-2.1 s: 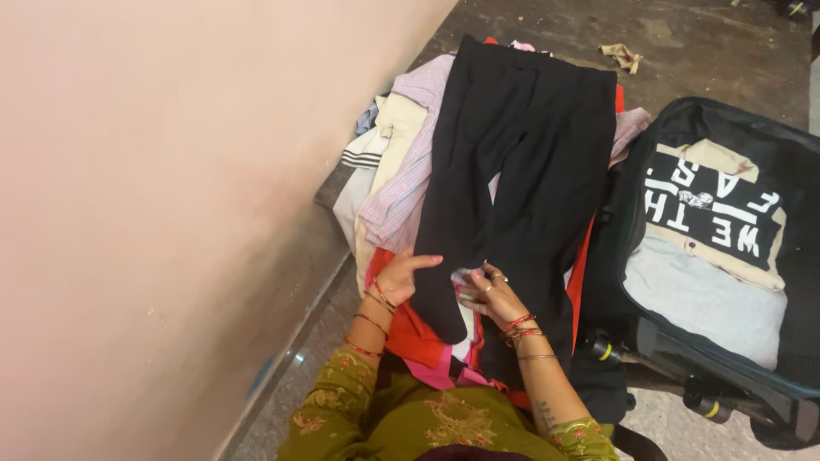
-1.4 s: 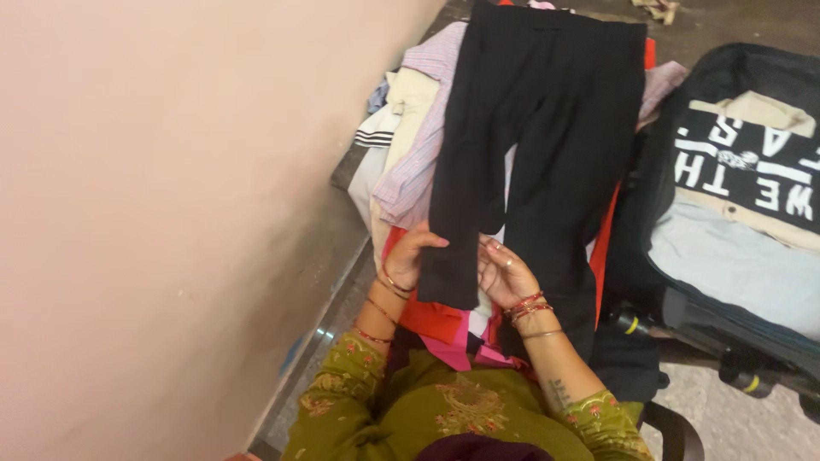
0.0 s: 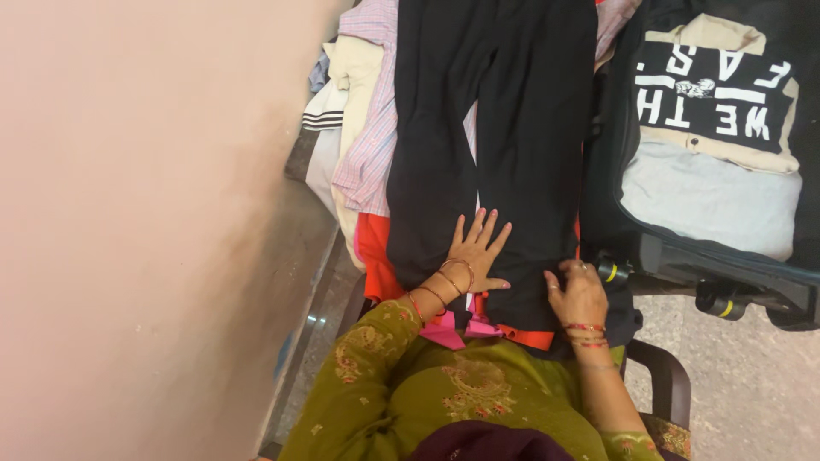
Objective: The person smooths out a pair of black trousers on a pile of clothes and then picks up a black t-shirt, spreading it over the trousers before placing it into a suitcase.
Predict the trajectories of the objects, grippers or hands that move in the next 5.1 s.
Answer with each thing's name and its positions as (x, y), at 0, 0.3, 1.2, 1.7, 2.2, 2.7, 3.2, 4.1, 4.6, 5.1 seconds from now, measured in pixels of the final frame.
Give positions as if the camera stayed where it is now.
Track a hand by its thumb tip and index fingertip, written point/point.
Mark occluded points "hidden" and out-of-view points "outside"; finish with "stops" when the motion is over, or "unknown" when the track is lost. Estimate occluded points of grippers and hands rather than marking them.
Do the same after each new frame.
black trousers: (493, 109) (497, 104) (492, 107) (493, 108) (505, 109) (502, 108) (503, 98) (496, 105) (505, 99) (505, 94)
left hand: (506, 287)/(507, 222) (507, 286)/(507, 223) (560, 349)/(564, 335) (465, 217)/(451, 183) (458, 152)/(444, 157) (424, 95)/(408, 89) (484, 79)/(475, 75) (512, 26)/(495, 16) (546, 30)/(541, 18) (516, 18)/outside
right hand: (548, 272)/(564, 265) (587, 296)/(610, 285) (620, 336)/(619, 328) (523, 253)/(538, 219) (481, 158)/(502, 119) (476, 156)/(497, 122) (473, 156)/(497, 124) (475, 151)/(494, 122) stops

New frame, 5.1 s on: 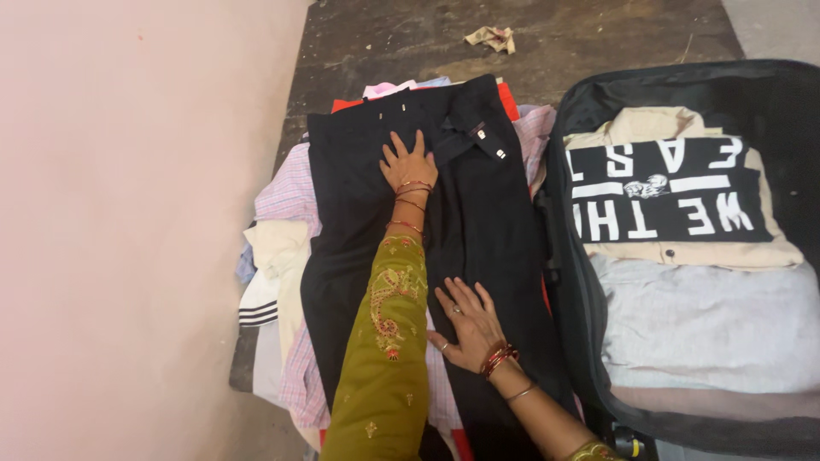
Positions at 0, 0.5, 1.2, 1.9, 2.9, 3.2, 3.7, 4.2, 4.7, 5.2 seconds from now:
black trousers: (442, 243) (433, 240) (427, 219) (425, 224) (430, 248) (421, 268) (427, 268) (423, 278) (417, 270) (408, 294)
left hand: (431, 154)/(415, 130) (381, 140)/(360, 127) (325, 119)/(294, 107) (403, 167)/(384, 143) (425, 408)/(423, 384) (404, 420)/(411, 401) (363, 375)/(346, 369) (301, 412)/(285, 407) (406, 401)/(395, 379) (415, 397)/(407, 389)
right hand: (430, 334)/(440, 288) (431, 331)/(442, 286) (432, 330)/(443, 286) (432, 331)/(443, 288) (445, 385)/(452, 308) (469, 422)/(466, 374) (457, 418)/(454, 392) (449, 442)/(446, 387) (465, 426)/(471, 402) outside/(437, 432)

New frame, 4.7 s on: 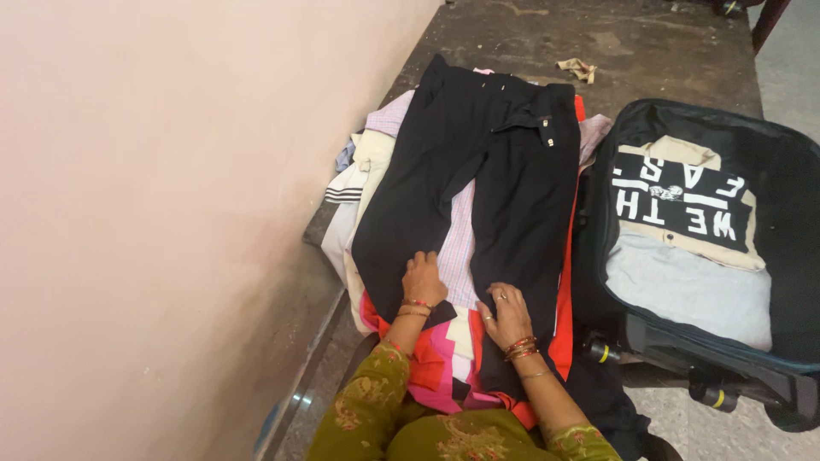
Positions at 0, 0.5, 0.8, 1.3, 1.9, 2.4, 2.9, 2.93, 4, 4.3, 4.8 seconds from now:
black trousers: (487, 179) (480, 185) (487, 187) (485, 185) (478, 198) (476, 195) (482, 190) (482, 191) (490, 187) (495, 191) (491, 194)
left hand: (436, 280)/(434, 260) (450, 270)/(442, 269) (476, 290)/(462, 287) (487, 303)/(490, 291) (456, 356)/(449, 344) (423, 328)/(416, 308) (401, 312)/(400, 305) (397, 310)/(396, 302) (423, 332)/(432, 299) (472, 253)/(462, 216) (474, 187)/(467, 167)
right hand: (479, 302)/(489, 289) (463, 302)/(465, 286) (502, 308)/(527, 279) (532, 319)/(532, 301) (526, 382)/(549, 318) (449, 319)/(458, 283) (442, 324)/(424, 280) (440, 320)/(424, 281) (464, 315)/(458, 299) (504, 252)/(530, 222) (507, 243)/(531, 220)

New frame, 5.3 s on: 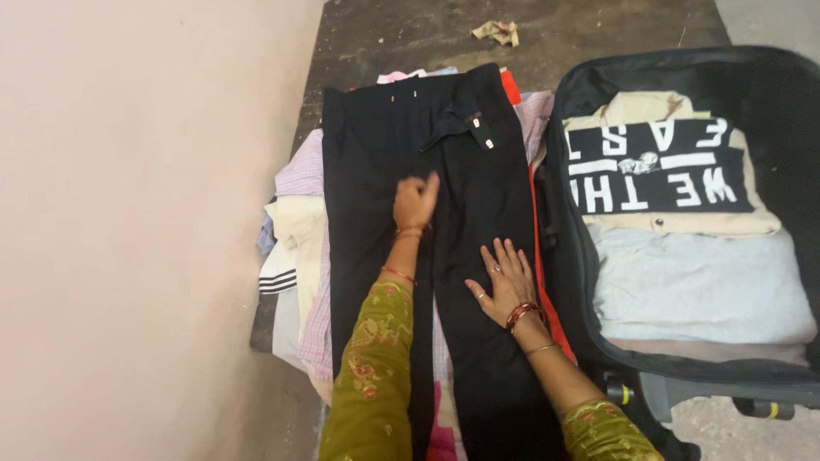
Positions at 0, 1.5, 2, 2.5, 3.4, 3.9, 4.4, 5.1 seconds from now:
black trousers: (438, 224) (435, 249) (421, 218) (435, 231) (428, 236) stops
left hand: (435, 175)/(425, 183) (415, 75)/(448, 101) (500, 142)/(484, 117) (446, 116)/(399, 95) (456, 226)/(420, 178) (478, 356)/(424, 283) (483, 422)/(421, 344) (497, 421)/(450, 345)
right hand: (469, 282)/(485, 247) (471, 283)/(488, 250) (473, 280)/(490, 246) (475, 278)/(492, 245) (478, 277)/(492, 247) (471, 288)/(486, 250) (482, 400)/(491, 349) (534, 420)/(626, 361)

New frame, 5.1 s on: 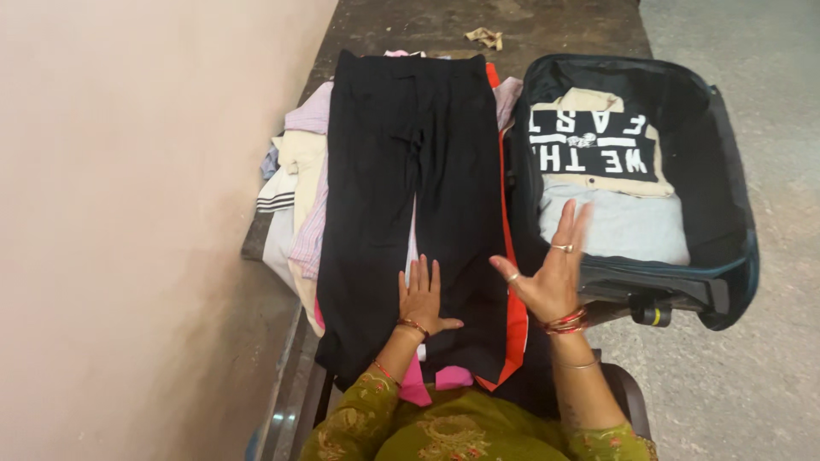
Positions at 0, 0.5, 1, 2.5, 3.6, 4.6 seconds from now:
black t-shirt with white lettering: (589, 142) (589, 142) (582, 153) (597, 154) (416, 222) (447, 243)
left hand: (460, 327)/(431, 262) (478, 314)/(446, 254) (480, 310)/(449, 252) (480, 309)/(452, 256) (416, 267)/(403, 240) (479, 313)/(462, 259)
right hand: (499, 253)/(564, 198) (505, 258)/(512, 229) (586, 185)/(603, 165) (592, 157)/(592, 164) (449, 235)/(459, 222) (496, 250)/(491, 234)

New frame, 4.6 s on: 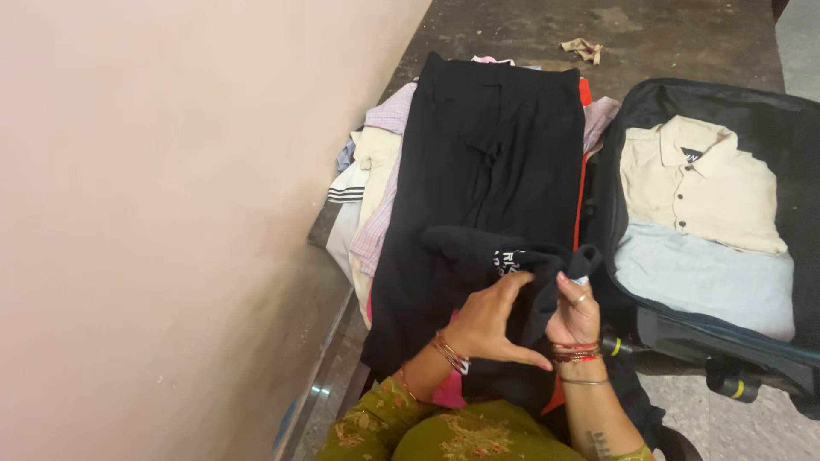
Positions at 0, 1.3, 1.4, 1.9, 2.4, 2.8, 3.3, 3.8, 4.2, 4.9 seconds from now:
black t-shirt with white lettering: (510, 262) (526, 282) (530, 275) (498, 195) (489, 193) (492, 194) (484, 213) (483, 217) (484, 225) (491, 218)
left hand: (535, 345)/(525, 282) (380, 251)/(375, 243) (361, 229)/(352, 222) (414, 138)/(403, 101) (435, 244)/(408, 230) (433, 219)/(437, 214) (425, 264)/(405, 233) (405, 231)/(389, 207) (416, 262)/(415, 244) (463, 187)/(448, 166)
right hand: (563, 276)/(560, 257) (675, 281)/(696, 295) (710, 284)/(728, 290) (592, 138)/(619, 100) (518, 240)/(538, 224) (511, 269)/(540, 257) (520, 259)/(538, 240) (534, 265)/(532, 247) (510, 292)/(527, 256) (487, 255)/(503, 223)

